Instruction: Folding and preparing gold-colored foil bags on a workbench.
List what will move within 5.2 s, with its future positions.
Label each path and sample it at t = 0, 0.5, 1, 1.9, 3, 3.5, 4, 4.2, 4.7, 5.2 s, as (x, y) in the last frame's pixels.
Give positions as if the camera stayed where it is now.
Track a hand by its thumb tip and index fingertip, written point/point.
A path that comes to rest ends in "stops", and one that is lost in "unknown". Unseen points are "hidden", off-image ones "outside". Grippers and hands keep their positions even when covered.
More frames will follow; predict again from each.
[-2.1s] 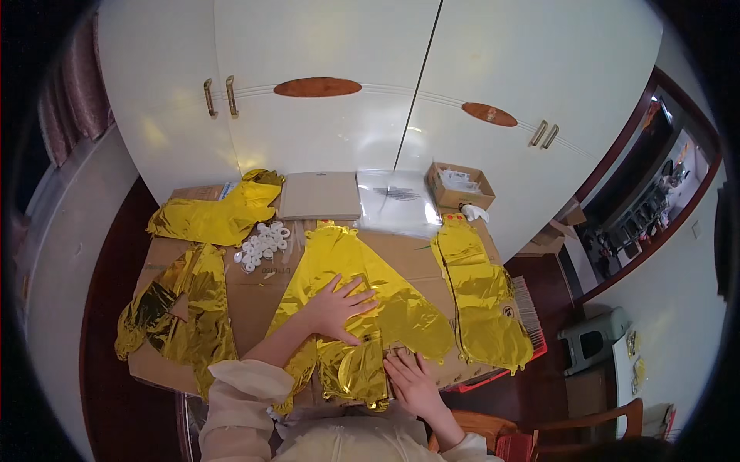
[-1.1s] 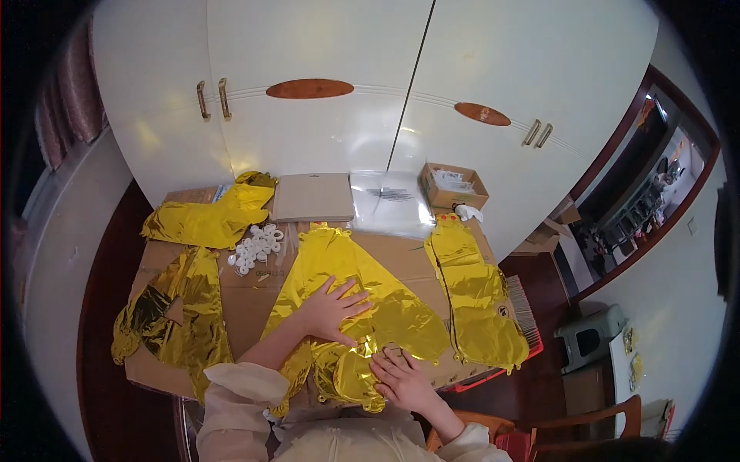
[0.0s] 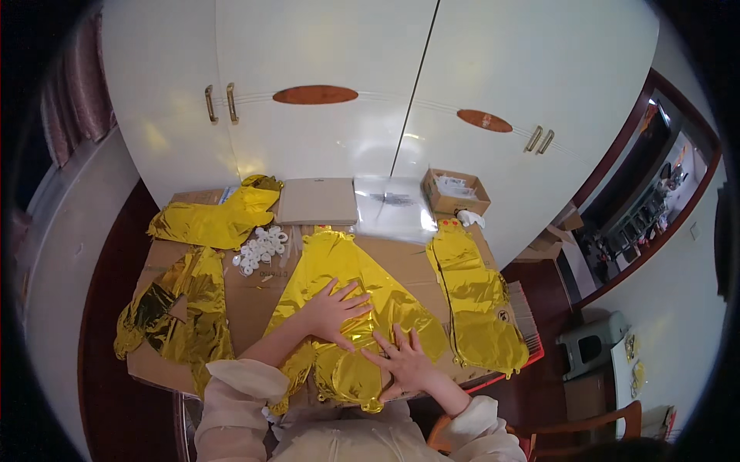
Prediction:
right hand: (380, 398)/(364, 349) (384, 348)/(385, 321) (392, 358)/(398, 328) (382, 354)/(391, 328) (391, 365)/(378, 350) stops

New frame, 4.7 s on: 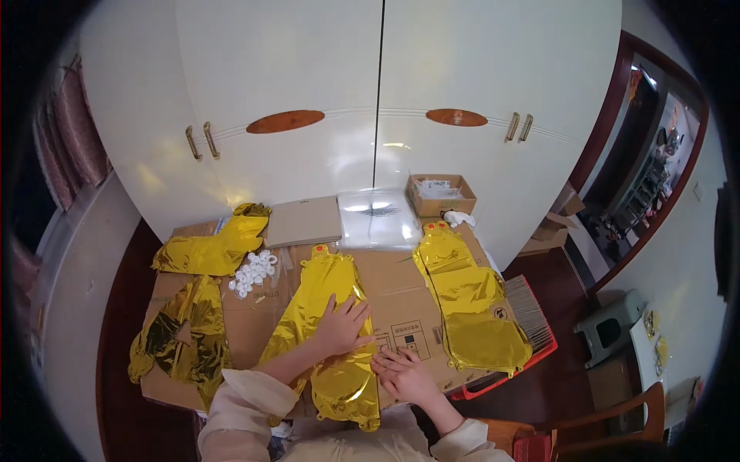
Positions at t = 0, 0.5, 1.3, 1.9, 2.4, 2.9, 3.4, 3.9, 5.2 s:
left hand: (373, 339)/(368, 307) (371, 303)/(360, 278) (359, 332)/(366, 306) (357, 334)/(364, 308) (360, 321)/(363, 294) (363, 311)/(357, 273) (365, 324)/(357, 271) unknown
right hand: (383, 377)/(374, 364) (384, 377)/(375, 364) (391, 366)/(382, 350) (384, 381)/(373, 368) (384, 381)/(375, 367) (383, 381)/(374, 368) (385, 319)/(374, 310) (382, 295)/(362, 293) (400, 362)/(380, 366)

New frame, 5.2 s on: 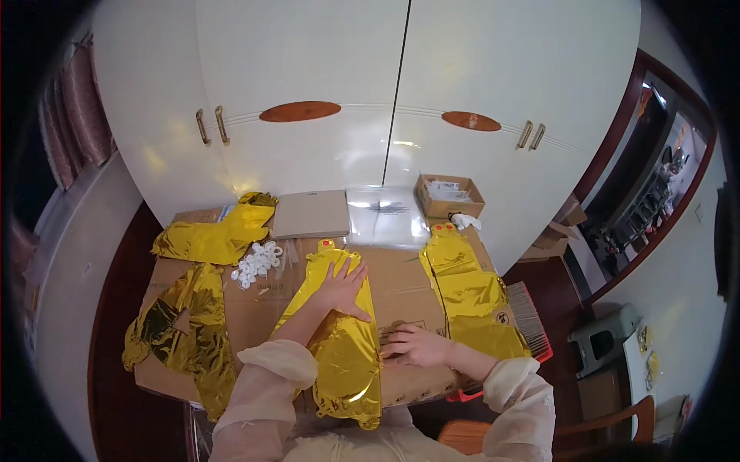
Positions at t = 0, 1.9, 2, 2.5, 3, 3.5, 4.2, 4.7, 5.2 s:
right hand: (402, 361)/(382, 364) (406, 358)/(387, 354) (397, 336)/(384, 322) (374, 310)/(379, 295) (376, 310)/(382, 290) (375, 312)/(381, 290) (371, 429)/(369, 416) (371, 426)/(362, 416) (379, 423)/(373, 416)

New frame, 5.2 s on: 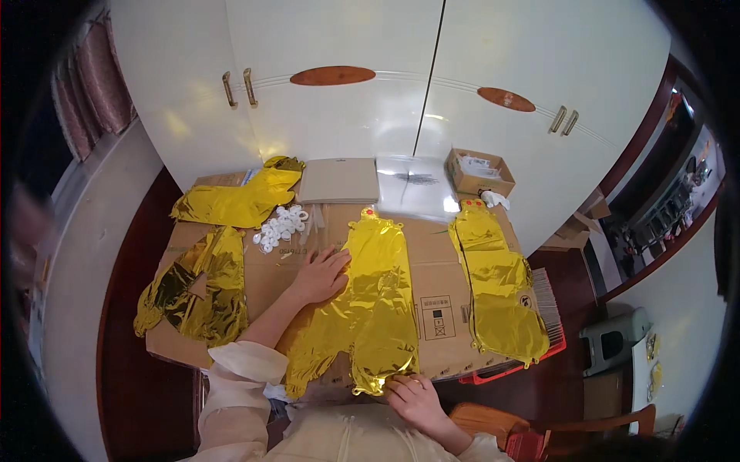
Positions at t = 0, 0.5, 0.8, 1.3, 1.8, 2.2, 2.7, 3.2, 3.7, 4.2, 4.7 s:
right hand: (394, 399)/(389, 391) (397, 400)/(392, 394) (399, 400)/(394, 393) (399, 398)/(399, 390) (400, 378)/(402, 363) (389, 289)/(394, 264) (383, 258)/(381, 240) (384, 245)/(380, 229) (391, 234)/(397, 224) (389, 236)/(389, 223) (389, 228)/(394, 223)

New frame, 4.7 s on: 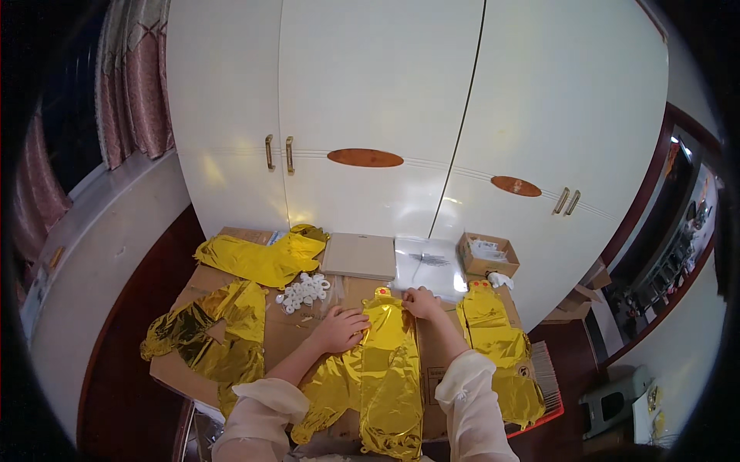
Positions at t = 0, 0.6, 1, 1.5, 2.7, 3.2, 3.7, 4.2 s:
left hand: (360, 336)/(368, 325) (359, 333)/(365, 318) (348, 372)/(347, 346) (303, 409)/(281, 392) (297, 395)/(290, 387) (380, 408)/(375, 386) (386, 391)/(380, 379) (360, 345)/(362, 324)
right hand: (402, 303)/(406, 299) (397, 327)/(398, 312) (404, 384)/(406, 357) (400, 393)/(401, 365) (408, 392)/(407, 374) (409, 382)/(411, 363) (400, 383)/(399, 372) (400, 386)/(396, 379)

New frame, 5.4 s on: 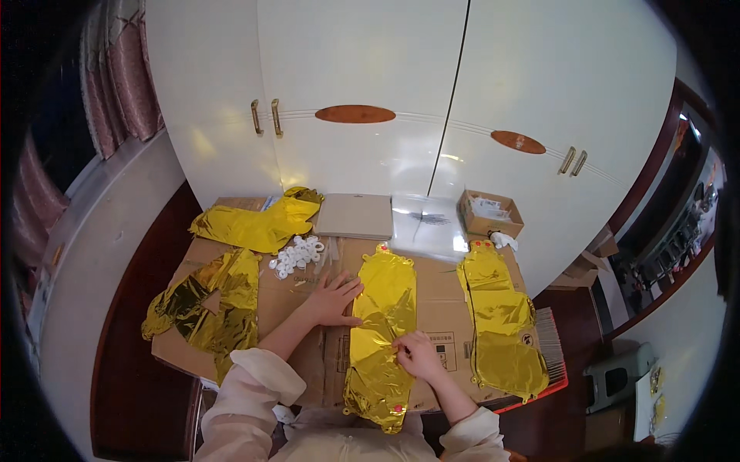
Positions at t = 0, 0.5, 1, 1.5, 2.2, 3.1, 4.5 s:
left hand: (360, 324)/(359, 285) (358, 324)/(360, 285) (360, 327)/(361, 286) (361, 313)/(360, 274) (364, 308)/(361, 277) (357, 353)/(362, 307) unknown
right hand: (401, 352)/(396, 346) (363, 355)/(357, 336) (359, 377)/(346, 357) (358, 383)/(342, 367) (361, 379)/(343, 362) (393, 333)/(387, 313) (393, 332)/(388, 314)

